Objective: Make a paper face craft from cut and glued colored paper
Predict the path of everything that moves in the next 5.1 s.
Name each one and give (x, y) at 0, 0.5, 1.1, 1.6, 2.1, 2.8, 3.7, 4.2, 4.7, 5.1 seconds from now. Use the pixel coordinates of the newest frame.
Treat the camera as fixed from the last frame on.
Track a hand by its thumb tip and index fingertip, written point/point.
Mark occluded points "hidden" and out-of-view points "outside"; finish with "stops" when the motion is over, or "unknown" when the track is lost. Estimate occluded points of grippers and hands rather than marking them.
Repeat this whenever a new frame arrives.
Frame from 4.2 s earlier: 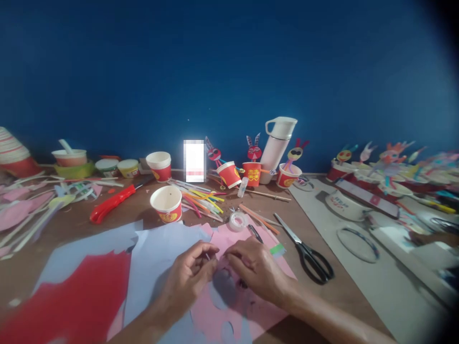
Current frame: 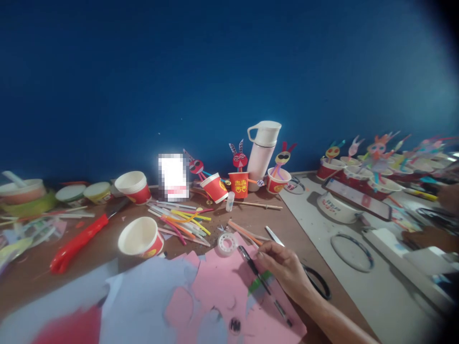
light blue round paper face cutout: (212, 329) (212, 329) (212, 329) (212, 329) (212, 329) (212, 329) (212, 329) outside outside outside
small pink paper eye piece: (257, 252) (259, 257) (256, 256) (257, 257) (260, 257) (254, 268) (249, 279) (253, 274) (273, 312) (226, 333)
right hand: (256, 253)/(258, 260) (257, 258)/(257, 264) (256, 257)/(257, 264) (257, 257)/(258, 264) (260, 258)/(260, 264) (256, 268)/(255, 273) (251, 280)/(253, 289) (252, 278)/(253, 283) (273, 313)/(277, 322) (232, 330)/outside

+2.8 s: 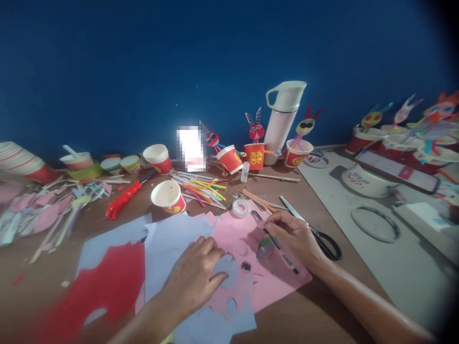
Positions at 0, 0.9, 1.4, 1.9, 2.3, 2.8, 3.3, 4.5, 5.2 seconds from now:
light blue round paper face cutout: (227, 270) (227, 270) (219, 276) (213, 274) (223, 272) (213, 268) (217, 267) stops
small pink paper eye piece: (264, 225) (260, 231) (259, 226) (269, 245) (237, 262) (218, 265) stops
left hand: (221, 271)/(225, 261) (222, 284)/(223, 273) (221, 282)/(218, 264) (217, 273)/(215, 265) (211, 278)/(224, 262) (200, 283)/(212, 286) (203, 287)/(215, 286) (206, 287)/(215, 292) (207, 290)/(216, 291)
right hand: (266, 224)/(265, 229) (261, 232)/(262, 239) (262, 229)/(263, 234) (279, 251)/(282, 257) (242, 262)/(245, 271) (223, 264)/(222, 272) (223, 264)/(225, 270) (221, 259)/(227, 270) (224, 260)/(226, 267)

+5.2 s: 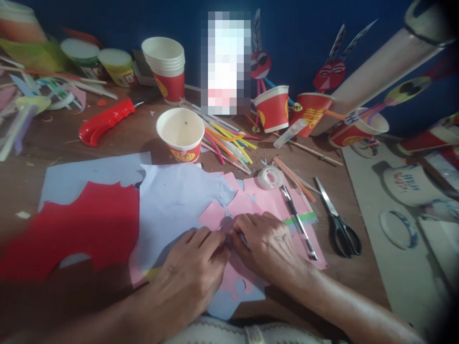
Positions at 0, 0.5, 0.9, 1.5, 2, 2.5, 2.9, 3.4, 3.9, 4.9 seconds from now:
light blue round paper face cutout: (226, 230) (232, 230) (234, 247) (235, 246) (237, 243) (245, 243) stops
left hand: (216, 257)/(226, 259) (218, 257)/(230, 254) (219, 258)/(229, 259) (221, 256)/(233, 255) (223, 255)/(234, 253) (229, 260)/(239, 240) (229, 260)/(238, 249) (229, 258)/(238, 252) (228, 258)/(238, 254) (235, 260)/(245, 259)
right hand: (241, 230)/(240, 236) (243, 227)/(245, 221) (248, 256)/(238, 251) (246, 266)/(246, 265) (250, 272)/(251, 270) (289, 249)/(282, 252) (275, 248)/(265, 250) (265, 255)/(263, 250) (261, 260)/(262, 252) (263, 256)/(262, 256)

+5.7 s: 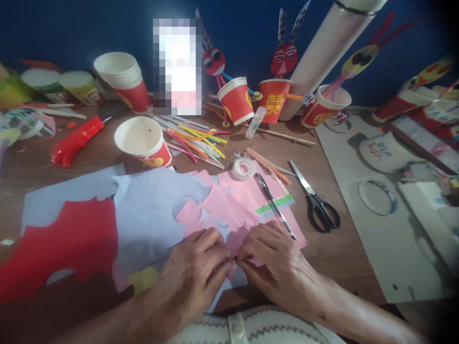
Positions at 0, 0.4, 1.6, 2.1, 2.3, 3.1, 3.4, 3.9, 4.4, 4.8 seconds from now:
light blue round paper face cutout: (219, 232) (219, 232) (219, 231) (213, 228) stops
small pink paper circle with black scribble: (235, 259) (245, 253) (227, 237) (222, 226) (222, 226) (222, 225) (222, 224) (222, 227) hidden hidden
left hand: (225, 256)/(228, 271) (210, 271)/(226, 274) (214, 260)/(220, 247) (213, 254)/(220, 244) (214, 255)/(219, 245) (215, 257)/(221, 245) stops
right hand: (243, 254)/(246, 266) (249, 250)/(250, 259) (234, 234)/(244, 249) (231, 227)/(229, 236) (230, 227)/(227, 234) (231, 226)/(229, 233) (231, 227)/(229, 232) (243, 244)/(228, 234) (244, 241)/(229, 231) (247, 244)/(225, 225)

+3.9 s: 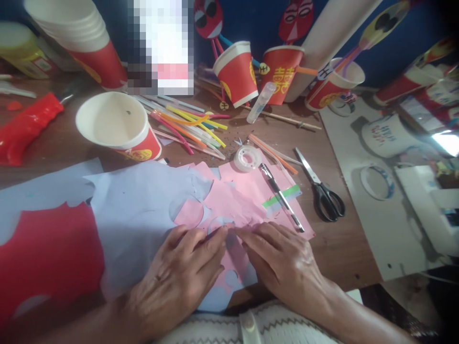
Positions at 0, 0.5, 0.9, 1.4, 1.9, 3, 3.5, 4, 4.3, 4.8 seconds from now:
light blue round paper face cutout: (218, 229) (219, 229) (218, 229) (219, 230) (218, 237) (222, 240) stops
left hand: (222, 260)/(229, 244) (219, 257)/(230, 242) (221, 259)/(229, 245) (218, 258)/(226, 244) (215, 258)/(223, 248) (211, 277)/(213, 291) (211, 276)/(217, 282) (201, 273)/(203, 285) (202, 272)/(201, 288) (207, 274)/(204, 287)
right hand: (253, 243)/(235, 234) (253, 240)/(235, 230) (255, 242)/(230, 224) (258, 244)/(229, 228) (250, 246)/(227, 236) (255, 255)/(243, 260) (250, 253)/(239, 255) (247, 247)/(230, 241) (244, 251)/(231, 247) (244, 254)/(229, 247)

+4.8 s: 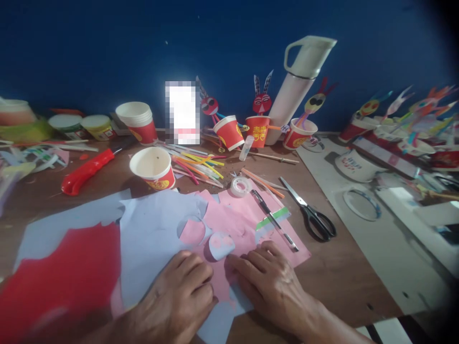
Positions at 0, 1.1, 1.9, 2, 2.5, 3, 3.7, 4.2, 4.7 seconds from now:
light blue round paper face cutout: (221, 246) (221, 254) (220, 249) (220, 249) (223, 254) (223, 252) (224, 254) (222, 245) (226, 274)
small pink paper eye piece: (216, 242) (217, 246) (218, 249) (218, 249) (219, 251) hidden hidden hidden hidden
small pink paper circle with black scribble: (227, 241) (228, 245) (225, 244) (225, 244) (228, 247) (227, 247) (227, 247) (229, 258) (232, 269)
left hand: (209, 291)/(206, 305) (202, 266)/(216, 264) (208, 238)/(212, 239) (206, 235)/(210, 240) (206, 238)/(205, 248) (213, 241)/(214, 240) (210, 234)/(211, 244) (211, 232)/(207, 241) (217, 257)/(213, 270)
right hand: (242, 269)/(229, 264) (245, 269)/(232, 258) (246, 262)/(239, 266) (246, 263)/(236, 263) (247, 277)/(234, 262) (248, 280)/(234, 263) (246, 279)/(234, 262) (246, 276)/(235, 260) (261, 256)/(252, 253)

